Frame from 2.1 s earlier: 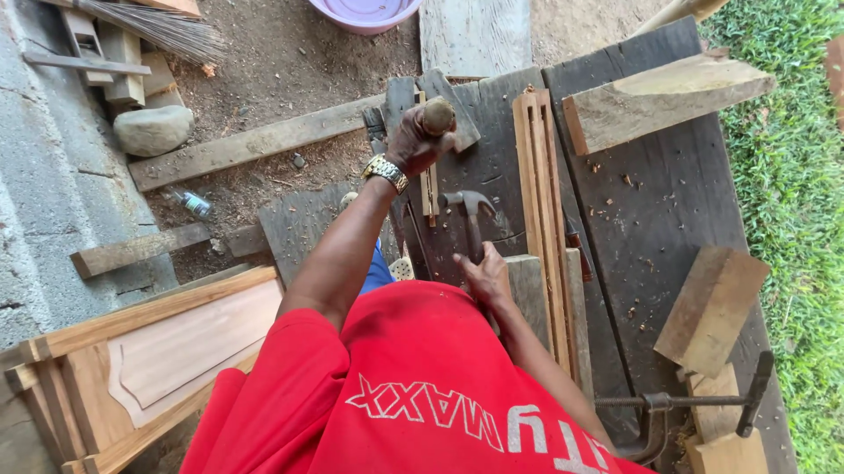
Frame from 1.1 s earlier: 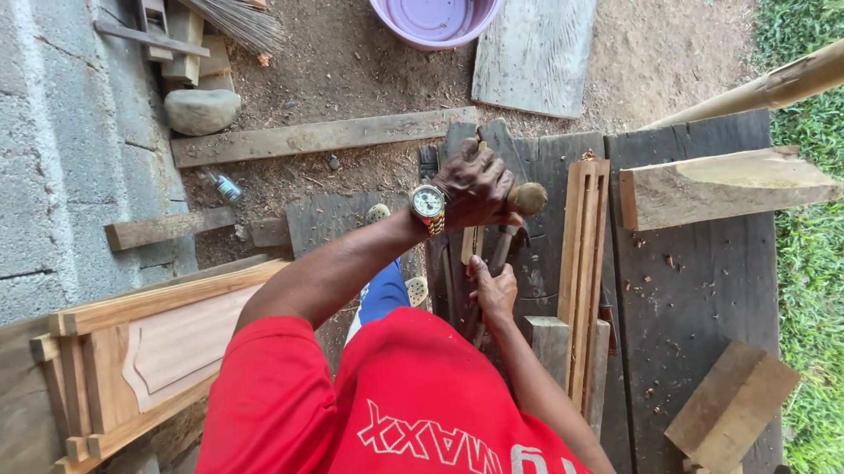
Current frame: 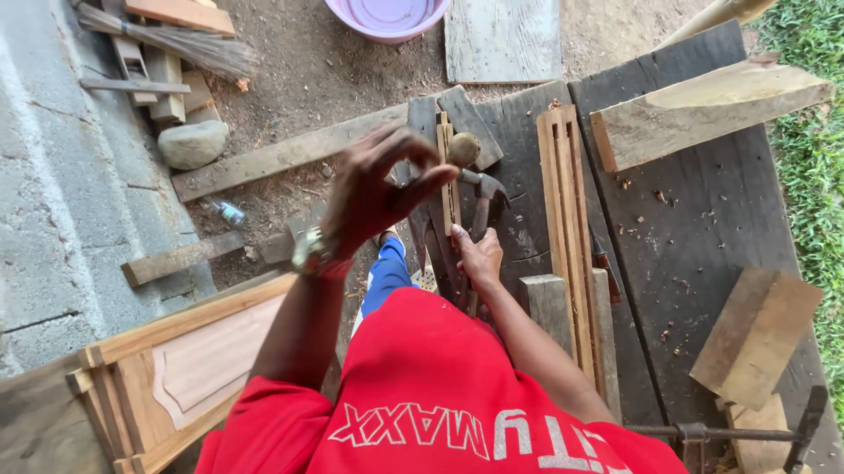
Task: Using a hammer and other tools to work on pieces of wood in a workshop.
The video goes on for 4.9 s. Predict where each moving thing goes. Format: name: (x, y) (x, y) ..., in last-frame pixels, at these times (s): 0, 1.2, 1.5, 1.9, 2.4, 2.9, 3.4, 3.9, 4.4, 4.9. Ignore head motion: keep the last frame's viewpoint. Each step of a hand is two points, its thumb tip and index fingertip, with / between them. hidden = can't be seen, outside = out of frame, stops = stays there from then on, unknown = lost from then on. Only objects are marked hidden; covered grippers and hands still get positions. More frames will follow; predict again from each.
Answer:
claw hammer: (480, 220) (478, 230) (482, 236) (482, 231) (479, 230) (520, 253) (513, 283) stops
wooden-handled chisel: (460, 150) (464, 167) (470, 172) (458, 147) (469, 145) (464, 149) (468, 145) stops
short grooved wood piece: (448, 182) (449, 185) (443, 190) (444, 199) (443, 199) (443, 212) stops
left hand: (452, 175)/(428, 162) (495, 170)/(476, 164) (497, 178)/(481, 163) (492, 158)/(479, 151) (503, 160)/(486, 151) (498, 164)/(482, 158) (501, 163)/(487, 154) stops
right hand: (452, 226)/(475, 238) (454, 227)/(471, 238) (455, 245)/(472, 256) (456, 238)/(473, 249) (450, 237)/(476, 246) (505, 277)/(522, 249) (509, 317)/(527, 276) (508, 323)/(527, 285) stops

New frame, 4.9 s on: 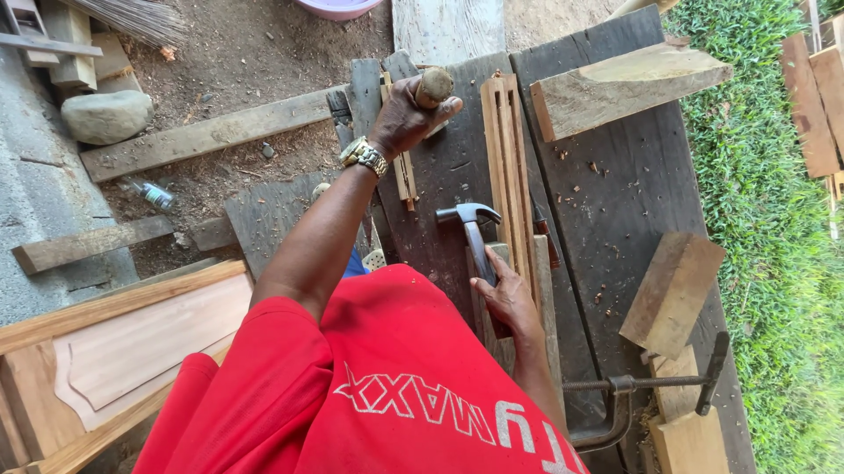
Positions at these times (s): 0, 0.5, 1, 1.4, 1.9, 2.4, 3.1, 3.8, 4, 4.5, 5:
claw hammer: (476, 244) (479, 243) (478, 242) (481, 244) (520, 165) (458, 153) (459, 154) (469, 147) (496, 145) (475, 134) (491, 154)
wooden-handled chisel: (430, 90) (432, 95) (429, 89) (430, 110) (418, 120) (405, 134) (393, 158) (388, 143) (388, 142) (390, 139) (419, 142)
left hand: (463, 105)/(448, 100) (463, 110)/(448, 104) (460, 102)/(446, 96) (461, 123)/(449, 115) (449, 131)/(435, 125) (440, 145)/(440, 128) (435, 140)/(424, 135) (417, 149)/(414, 135) (415, 151)/(418, 128) (425, 143)/(420, 128) (443, 145)/(443, 130)
right hand: (473, 282)/(490, 246) (476, 277)/(492, 243) (481, 278)/(494, 245) (481, 279)/(501, 250) (502, 237)/(536, 186) (484, 225)/(491, 176) (497, 226)/(495, 175) (506, 225)/(509, 180) (516, 223)/(556, 184) (501, 218)/(518, 171) (492, 226)/(514, 182)

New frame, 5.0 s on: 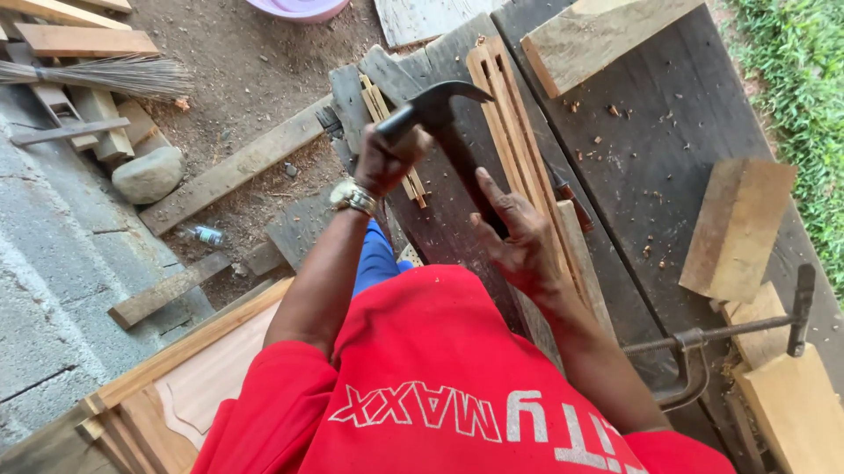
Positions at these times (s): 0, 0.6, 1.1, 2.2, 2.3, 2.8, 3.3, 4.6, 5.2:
claw hammer: (454, 147) (517, 173) (480, 230) (486, 231) (492, 226) (500, 219) (500, 216) (428, 145) (425, 147)
wooden-handled chisel: (398, 142) (437, 145) (392, 111) (378, 92) (390, 91) (400, 91) (399, 92) (398, 129) (396, 131)
left hand: (423, 138)/(420, 123) (453, 159)/(454, 145) (426, 118)/(413, 116) (416, 106)/(402, 99) (427, 106)/(412, 96) (433, 103)/(423, 94) (433, 104)/(422, 97) (425, 131)/(418, 116) (421, 137)/(412, 124)
right hand: (475, 219)/(482, 171) (499, 240)/(524, 196) (482, 275)/(496, 231) (492, 281)/(505, 239) (493, 277)/(509, 233) (499, 279)/(520, 234) (499, 277)/(519, 232) (463, 218)/(469, 164) (466, 216)/(464, 166)

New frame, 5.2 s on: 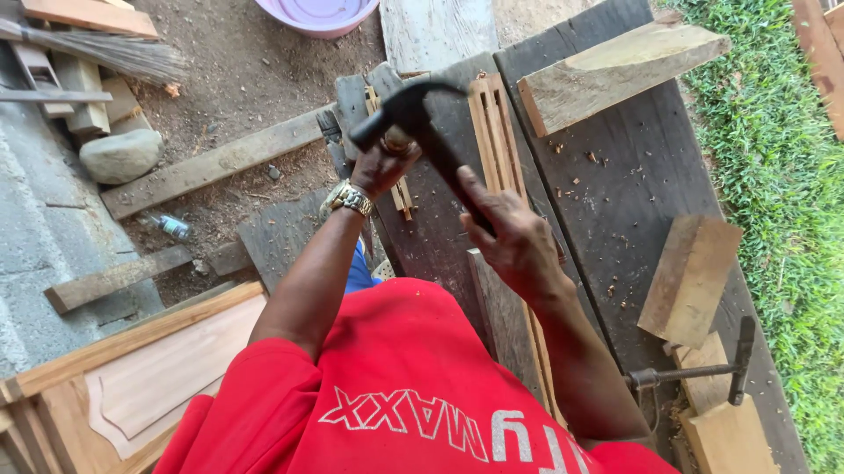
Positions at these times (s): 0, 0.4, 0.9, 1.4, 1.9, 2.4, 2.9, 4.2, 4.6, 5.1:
claw hammer: (433, 145) (447, 136) (434, 139) (437, 144) (451, 159) (503, 184) (506, 183) (454, 155) (441, 165) (491, 187)
wooden-handled chisel: (397, 140) (388, 137) (383, 148) (385, 146) (397, 157) (407, 118) (411, 119) (388, 144) (382, 155) (410, 122)
left hand: (420, 148)/(413, 135) (415, 149)/(405, 137) (409, 149)/(402, 141) (414, 153)/(406, 145) (427, 168)/(431, 146) (443, 133)/(429, 132) (448, 134)/(433, 133) (413, 149)/(406, 140) (405, 146)/(412, 128) (450, 154)/(452, 136)
right hand: (462, 217)/(468, 166) (474, 222)/(491, 171) (473, 224)/(481, 175) (477, 225)/(474, 174) (472, 236)/(481, 186) (498, 253)/(519, 214) (499, 251)/(525, 212) (477, 232)/(486, 181) (471, 226)/(477, 184) (481, 251)/(504, 211)

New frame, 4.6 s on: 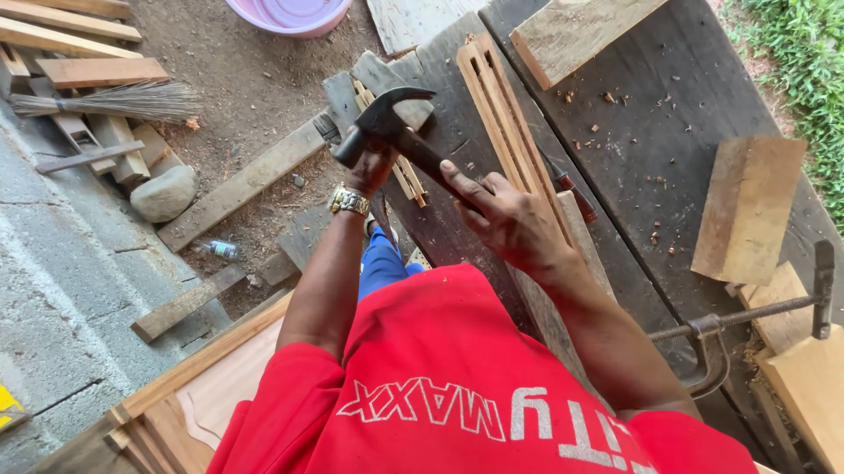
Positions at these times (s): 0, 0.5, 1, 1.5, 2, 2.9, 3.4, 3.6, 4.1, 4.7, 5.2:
claw hammer: (414, 150) (481, 157) (506, 181) (501, 175) (506, 171) (458, 123) (441, 121) (419, 134) (442, 136) (431, 153) (467, 146)
wooden-handled chisel: (374, 145) (385, 108) (387, 89) (388, 89) (391, 93) (392, 112) (380, 130) (389, 137) (386, 139) (389, 149) (363, 96)
left hand: (394, 131)/(399, 109) (433, 131)/(432, 112) (421, 99)/(409, 100) (422, 99)/(410, 96) (423, 102)/(410, 101) (426, 115)/(410, 112) (416, 124)/(402, 111) (418, 130)/(408, 120) (416, 143)/(406, 128) (424, 148)/(419, 135) (401, 100)/(394, 107)
right hand: (461, 205)/(453, 163) (484, 226)/(500, 180) (500, 244)/(522, 201) (497, 240)/(520, 195) (502, 236)/(525, 189) (471, 199)/(485, 144) (472, 204)/(477, 152) (464, 205)/(460, 154) (470, 209)/(477, 169) (471, 213)/(462, 166) (485, 220)/(493, 172)

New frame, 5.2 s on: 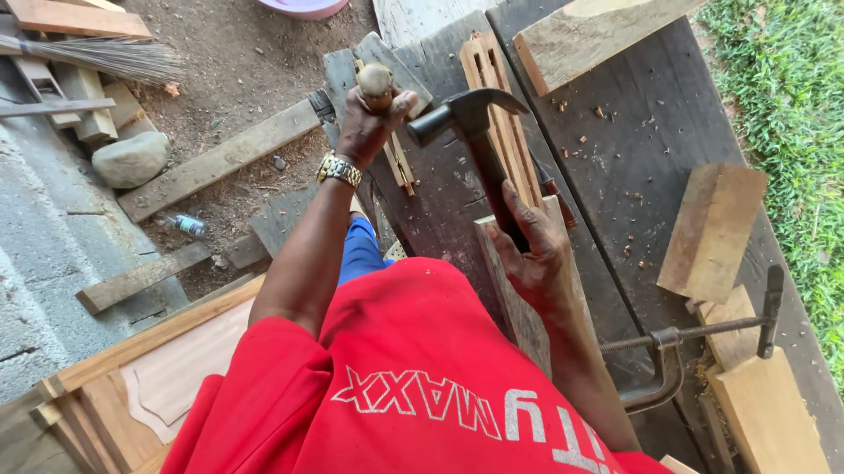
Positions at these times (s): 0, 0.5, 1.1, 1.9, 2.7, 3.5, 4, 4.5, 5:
claw hammer: (484, 153) (487, 151) (488, 148) (485, 145) (451, 138) (439, 153) (450, 152) (479, 144) (491, 144)
wooden-handled chisel: (376, 87) (403, 99) (409, 112) (407, 120) (407, 137) (399, 148) (402, 144) (384, 92) (404, 100)
left hand: (415, 97)/(406, 103) (430, 112)/(418, 111) (426, 129)/(421, 114) (428, 135)/(423, 118) (432, 147)/(424, 134) (422, 153)/(412, 146) (426, 152)/(418, 142) (429, 111)/(420, 108) (426, 117)/(419, 112)
right hand: (490, 228)/(507, 182) (490, 226)/(510, 183) (490, 224)/(510, 180) (490, 223)/(510, 179) (475, 220)/(490, 172) (474, 221)/(472, 168) (482, 224)/(480, 175) (492, 223)/(506, 175) (495, 217)/(513, 174)

